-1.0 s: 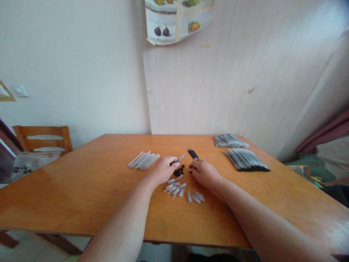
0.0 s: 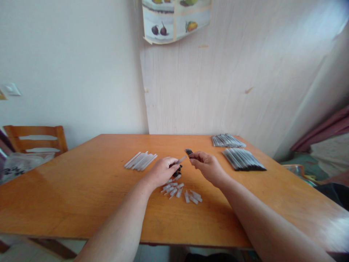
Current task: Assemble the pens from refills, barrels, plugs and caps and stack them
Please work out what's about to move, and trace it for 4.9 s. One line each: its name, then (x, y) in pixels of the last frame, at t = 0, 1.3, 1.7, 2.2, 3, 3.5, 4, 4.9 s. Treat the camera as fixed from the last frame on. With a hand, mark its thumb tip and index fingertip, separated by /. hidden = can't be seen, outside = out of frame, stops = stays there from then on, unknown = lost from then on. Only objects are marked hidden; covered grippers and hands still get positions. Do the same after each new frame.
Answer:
left hand: (180, 166)/(183, 167) (182, 169)/(183, 171) stops
right hand: (191, 161)/(189, 159) (192, 161)/(190, 159) (191, 162)/(189, 160) (192, 163)/(189, 161) (192, 162)/(193, 166) (193, 157)/(193, 163) (193, 156)/(195, 168) (191, 159)/(195, 167)

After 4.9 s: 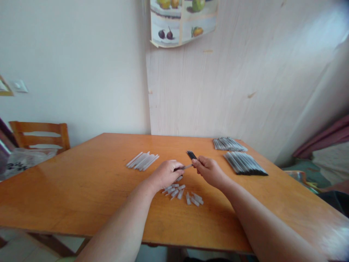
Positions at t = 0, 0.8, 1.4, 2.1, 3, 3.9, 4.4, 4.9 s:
translucent pen barrel with refill: (184, 167) (184, 164) (185, 165) (181, 161) (176, 153) (171, 154) (173, 154) (175, 154)
small black end plug: hidden hidden hidden (189, 153) (180, 142) (161, 142) (164, 144) (163, 145)
translucent pen cap: hidden hidden hidden hidden (195, 188) (189, 170) (187, 169) (187, 164)
left hand: (184, 172)/(185, 175) (183, 168)/(184, 171) (184, 169)/(184, 173) (181, 165)/(182, 166) (178, 159)/(177, 158) (176, 154)/(173, 155) (179, 155)/(176, 156) (180, 156)/(177, 157)
right hand: (194, 161)/(197, 169) (196, 158)/(199, 166) (196, 157)/(198, 165) (195, 161)/(198, 168) (200, 191)/(199, 189) (188, 170)/(190, 175) (186, 169)/(188, 174) (188, 167)/(189, 168)

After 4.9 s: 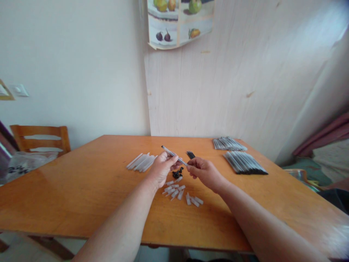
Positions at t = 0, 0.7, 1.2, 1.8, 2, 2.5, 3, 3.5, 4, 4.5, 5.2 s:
translucent pen barrel with refill: (174, 155) (176, 156) (177, 156) (186, 157) (189, 160) (180, 151) (181, 151) (194, 146) (227, 139) (257, 158) (255, 159)
translucent pen cap: (187, 164) (188, 164) (189, 164) (198, 157) (201, 156) (173, 138) (172, 139) (185, 133) (220, 130) hidden hidden
left hand: (179, 156)/(176, 157) (181, 157)/(178, 158) (182, 158)/(179, 157) (177, 158)/(177, 156) (183, 166)/(184, 163) (184, 160)/(182, 160) (186, 162)/(186, 161) (179, 156)/(178, 153) (170, 154)/(169, 154) stops
right hand: (187, 168)/(189, 169) (190, 166)/(191, 167) (190, 166)/(191, 167) (198, 159)/(199, 158) (202, 156)/(203, 155) (188, 164)/(190, 167) (188, 165)/(189, 169) (198, 159)/(199, 162) (230, 151)/(232, 157) (260, 163)/(263, 169) (259, 167)/(262, 172)

